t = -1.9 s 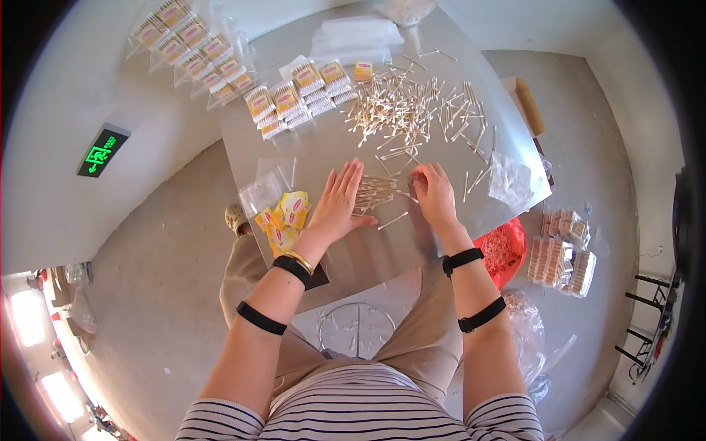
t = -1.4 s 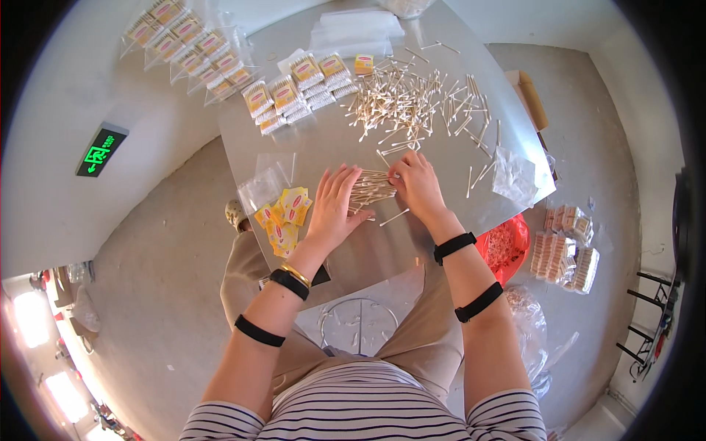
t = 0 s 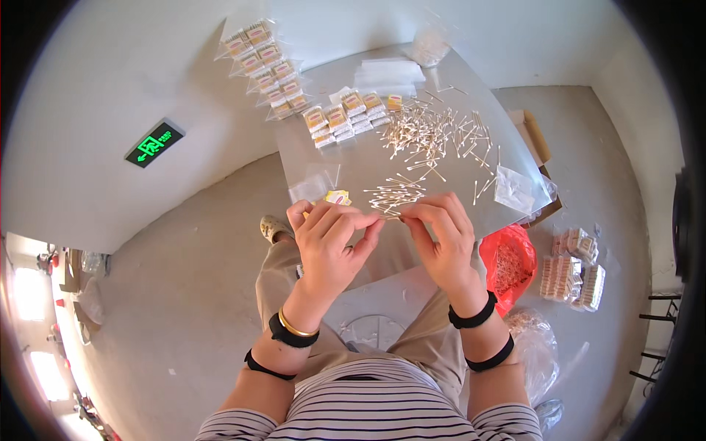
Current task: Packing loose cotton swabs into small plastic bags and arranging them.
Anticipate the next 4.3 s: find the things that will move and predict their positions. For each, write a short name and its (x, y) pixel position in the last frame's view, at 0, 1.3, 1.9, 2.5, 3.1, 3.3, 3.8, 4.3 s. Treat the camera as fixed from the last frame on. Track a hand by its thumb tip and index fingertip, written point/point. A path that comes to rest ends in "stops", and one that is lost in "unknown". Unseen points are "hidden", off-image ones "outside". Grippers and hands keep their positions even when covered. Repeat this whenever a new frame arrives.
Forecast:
single cotton swab: (390, 217) (420, 247) hidden hidden hidden hidden hidden hidden
left hand: (373, 219)/(371, 223) (414, 242)/(414, 225) (378, 238)/(376, 236) (390, 228)/(401, 182) (391, 226)/(379, 192) (392, 227)/(381, 194) (397, 226)/(384, 191) (390, 228)/(386, 198)
right hand: (405, 217)/(409, 210) (435, 235)/(436, 232) (427, 229)/(427, 225) (416, 212)/(413, 185) (412, 216)/(419, 185) (416, 216)/(431, 188) (405, 215)/(406, 188) (407, 214)/(397, 198)

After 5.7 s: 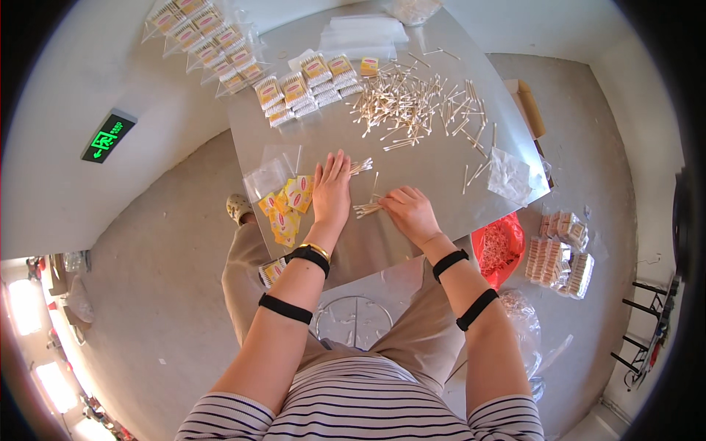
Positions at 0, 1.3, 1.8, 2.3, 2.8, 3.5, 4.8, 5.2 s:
small bunch of cotton swabs: (362, 190) (376, 200) (377, 196) (377, 198) (377, 195) (376, 192) (373, 197) (372, 196)
left hand: (346, 178)/(347, 158) (380, 223)/(370, 183) (383, 202)/(368, 164) (375, 208)/(364, 173) (380, 215)/(368, 175) (381, 214)/(370, 175) (366, 183)/(355, 152) (367, 193)/(357, 158)
right hand: (386, 207)/(384, 203) (374, 163)/(376, 163) (409, 156)/(401, 147) (382, 153)/(380, 150) (366, 133)/(367, 131) (368, 112)/(365, 109) (450, 221)/(447, 205) (399, 176)/(394, 167)

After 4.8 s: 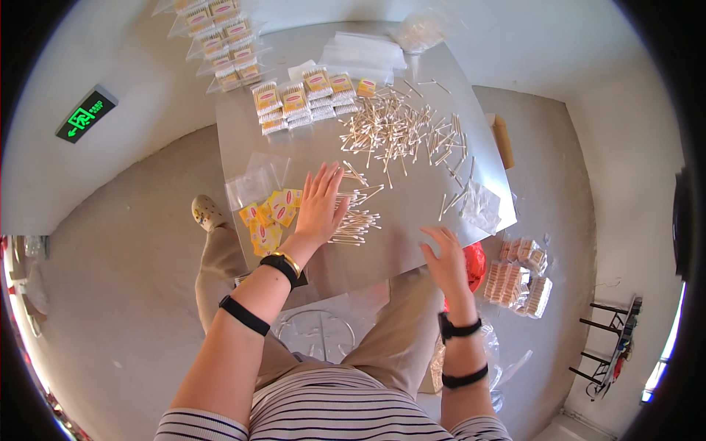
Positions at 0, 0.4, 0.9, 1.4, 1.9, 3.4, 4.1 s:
small bunch of cotton swabs: (355, 217) (351, 216) (351, 219) (347, 216) (352, 212) (347, 209) (343, 201)
left hand: (347, 202)/(340, 171) (347, 212)/(340, 177) (347, 211)/(342, 178) (340, 220)/(328, 184) (363, 218)/(349, 176) (338, 212)/(335, 176) (339, 199)/(330, 169)
right hand: (425, 245)/(423, 230) (378, 197)/(375, 188) (366, 190)/(368, 186) (359, 183)/(354, 180) (389, 215)/(394, 200) (356, 221)/(375, 195) (345, 212)/(366, 187)

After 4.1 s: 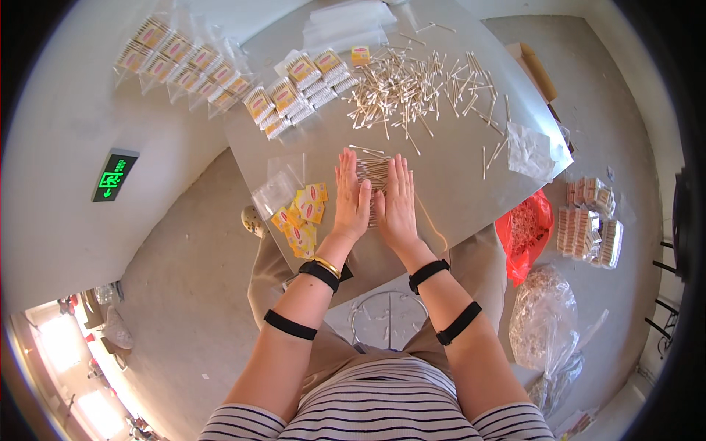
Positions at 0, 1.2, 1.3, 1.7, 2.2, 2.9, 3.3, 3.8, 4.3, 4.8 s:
left hand: (367, 182)/(350, 152) (403, 201)/(377, 163) (398, 198)/(377, 156) (399, 202)/(376, 159) (388, 221)/(371, 183) (389, 199)/(366, 160) (355, 184)/(359, 175) (357, 181)/(357, 170) (396, 215)/(373, 173) (402, 224)/(379, 182)
right hand: (379, 192)/(394, 160) (423, 195)/(424, 171) stops

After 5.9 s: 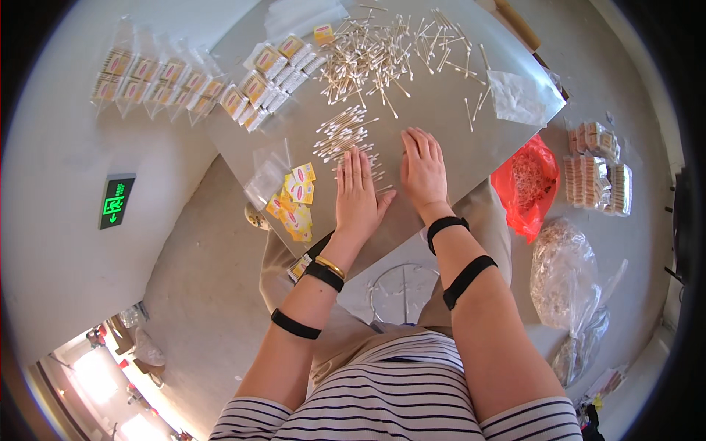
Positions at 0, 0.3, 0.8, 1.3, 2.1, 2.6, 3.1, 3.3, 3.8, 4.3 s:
left hand: (393, 191)/(360, 154) (399, 204)/(366, 167) unknown

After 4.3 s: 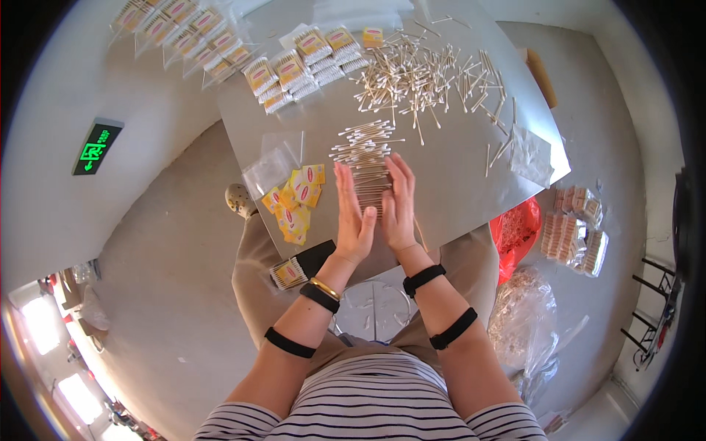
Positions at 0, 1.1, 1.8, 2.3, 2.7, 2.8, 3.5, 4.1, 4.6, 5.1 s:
left hand: (374, 206)/(342, 165) (393, 189)/(371, 147) unknown
right hand: (389, 191)/(389, 159) (408, 180)/(404, 155) (402, 180)/(401, 152) (402, 180)/(400, 150) (402, 179)/(401, 151) (403, 179)/(402, 151) (398, 168)/(394, 139) (409, 142)/(405, 119) (392, 136)/(386, 116) (378, 137)/(372, 115)

